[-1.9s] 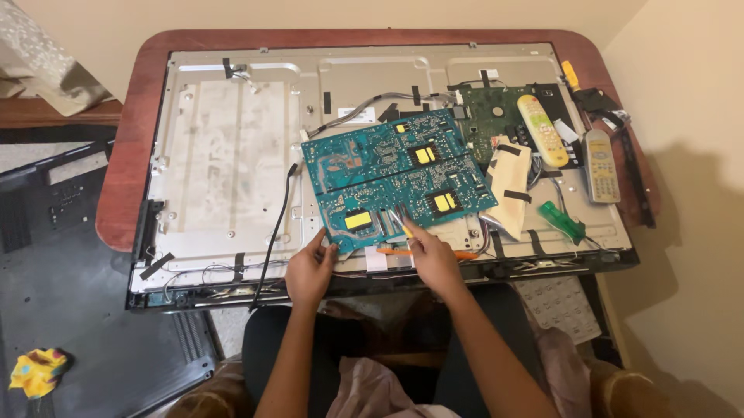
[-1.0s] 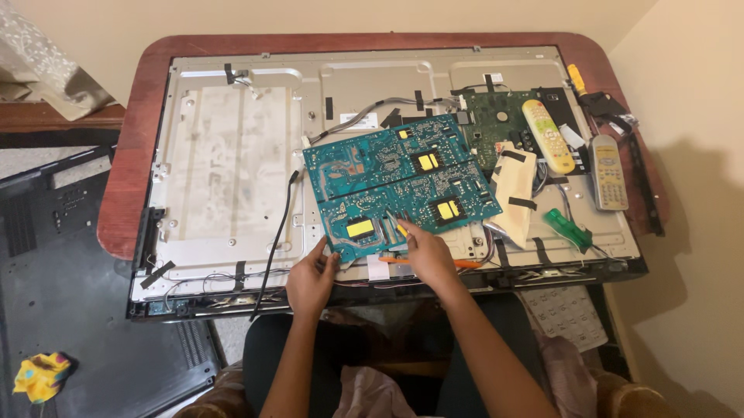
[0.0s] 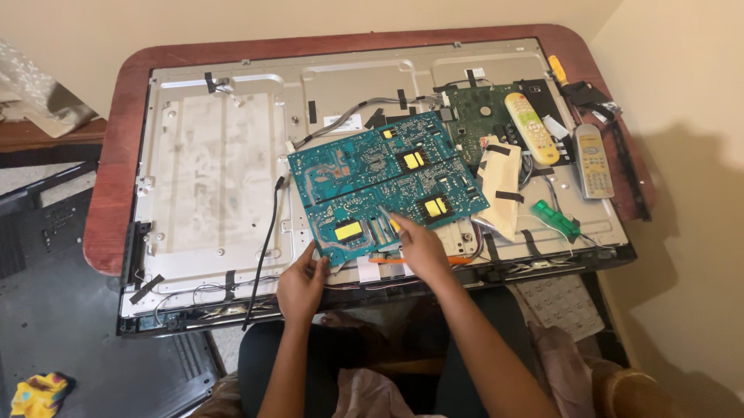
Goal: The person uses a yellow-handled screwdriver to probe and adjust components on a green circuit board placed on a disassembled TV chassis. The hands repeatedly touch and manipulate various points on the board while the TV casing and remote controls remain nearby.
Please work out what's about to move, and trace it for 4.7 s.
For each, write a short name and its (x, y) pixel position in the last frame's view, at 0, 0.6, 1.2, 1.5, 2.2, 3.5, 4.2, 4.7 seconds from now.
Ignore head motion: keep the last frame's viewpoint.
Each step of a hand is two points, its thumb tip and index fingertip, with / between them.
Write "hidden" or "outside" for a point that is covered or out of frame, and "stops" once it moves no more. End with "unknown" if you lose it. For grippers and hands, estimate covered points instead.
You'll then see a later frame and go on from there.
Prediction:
teal circuit board with yellow transformers: (386, 185) (386, 182) (386, 185) (385, 184) (381, 176) (382, 179) (390, 198) (381, 207)
slim yellow-handled screwdriver: (395, 225) (407, 217) (407, 218) (416, 213) (463, 195) (446, 204) (478, 204) (485, 175)
left hand: (326, 258)/(314, 241) (325, 257)/(313, 240) (326, 259)/(314, 242) (325, 257)/(312, 241) (321, 254)/(308, 236) (319, 256)/(307, 238) (349, 267)/(339, 262) (407, 284)/(392, 279)
right hand: (400, 231)/(392, 214) (413, 224)/(404, 206) (416, 227)/(406, 210) (424, 219)/(415, 202) (466, 198)/(460, 182) (455, 213)/(450, 197) (472, 213)/(463, 210) (480, 178)/(470, 177)

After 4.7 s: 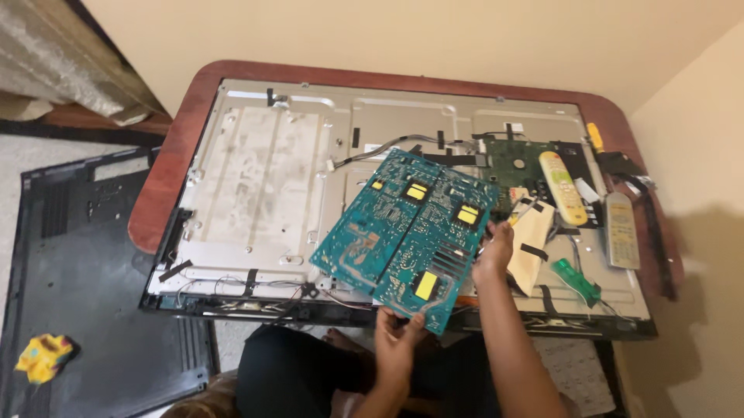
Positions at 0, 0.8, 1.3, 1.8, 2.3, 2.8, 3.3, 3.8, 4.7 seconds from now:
slim yellow-handled screwdriver: (511, 221) (479, 195) (495, 243) (428, 266) (391, 240) (391, 244) stops
left hand: (421, 311)/(406, 304) (439, 311)/(445, 309) (297, 218)/(333, 214) (287, 234)/(321, 223) (292, 245)/(322, 232) (297, 247)/(322, 234) (331, 260)/(330, 247) (335, 262)/(335, 258) (338, 265)/(335, 261)
right hand: (507, 223)/(497, 220) (459, 200)/(469, 194) (492, 246)/(473, 247) (430, 274)/(418, 271) (395, 250)/(387, 236) (399, 253)/(390, 239) (399, 252)/(390, 237) (401, 252)/(392, 237) (404, 261)/(394, 247)

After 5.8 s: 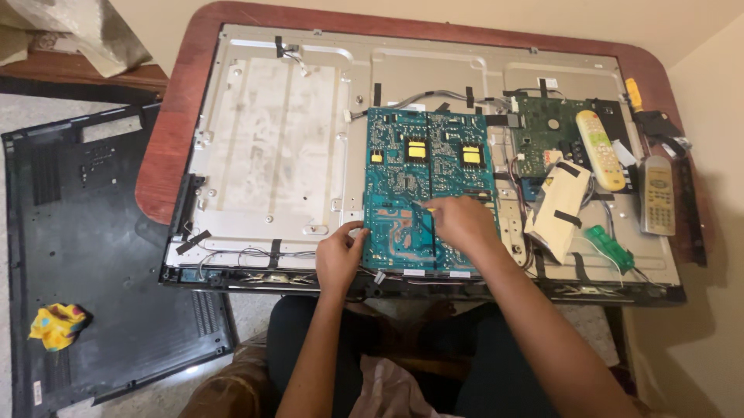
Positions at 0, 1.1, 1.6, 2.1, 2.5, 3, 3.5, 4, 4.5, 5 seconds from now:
right hand: (435, 212)/(423, 207) (431, 209)/(416, 203) (434, 207)/(419, 198) (439, 215)/(423, 201) (432, 220)/(423, 198) (437, 223)/(426, 200) (432, 226)/(421, 200) (450, 227)/(423, 204) (451, 226)/(425, 207) (447, 220)/(421, 207)

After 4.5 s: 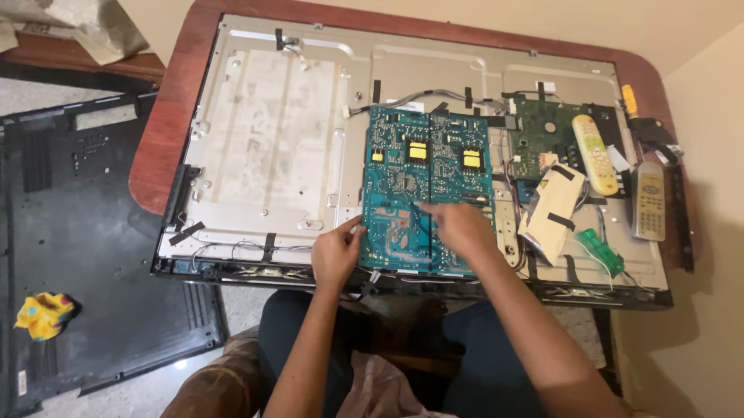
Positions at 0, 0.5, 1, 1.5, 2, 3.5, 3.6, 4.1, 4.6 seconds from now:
slim yellow-handled screwdriver: (423, 207) (423, 205) (420, 204) (421, 207) (423, 205) (444, 189) stops
right hand: (446, 224)/(420, 204) (442, 218)/(417, 204) (441, 221)/(414, 201) (439, 222)/(412, 203) (432, 213)/(415, 197) (426, 193)/(424, 194) stops

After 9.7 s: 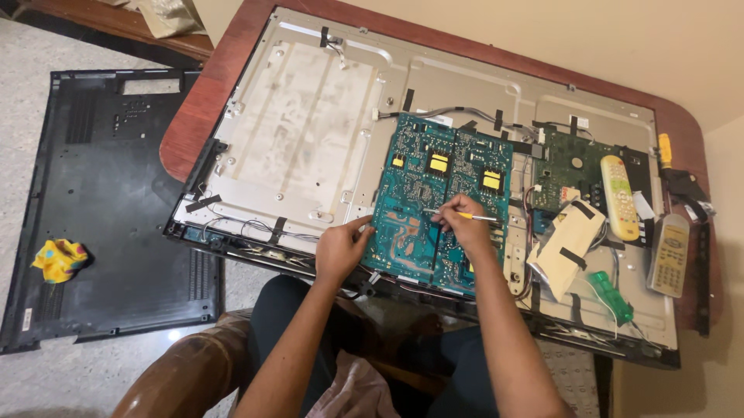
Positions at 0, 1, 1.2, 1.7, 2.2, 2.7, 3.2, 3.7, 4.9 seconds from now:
slim yellow-handled screwdriver: (465, 216) (459, 211) (461, 218) (455, 226) (460, 217) (457, 221) (457, 218) (454, 212) (451, 210)
right hand: (445, 208)/(443, 210) (438, 206)/(436, 203) (441, 214)/(439, 209) (435, 216)/(436, 214) (440, 209)/(439, 209) (437, 211)/(437, 211) (435, 209)/(436, 213) (435, 208)/(436, 211) (429, 203)/(432, 210)

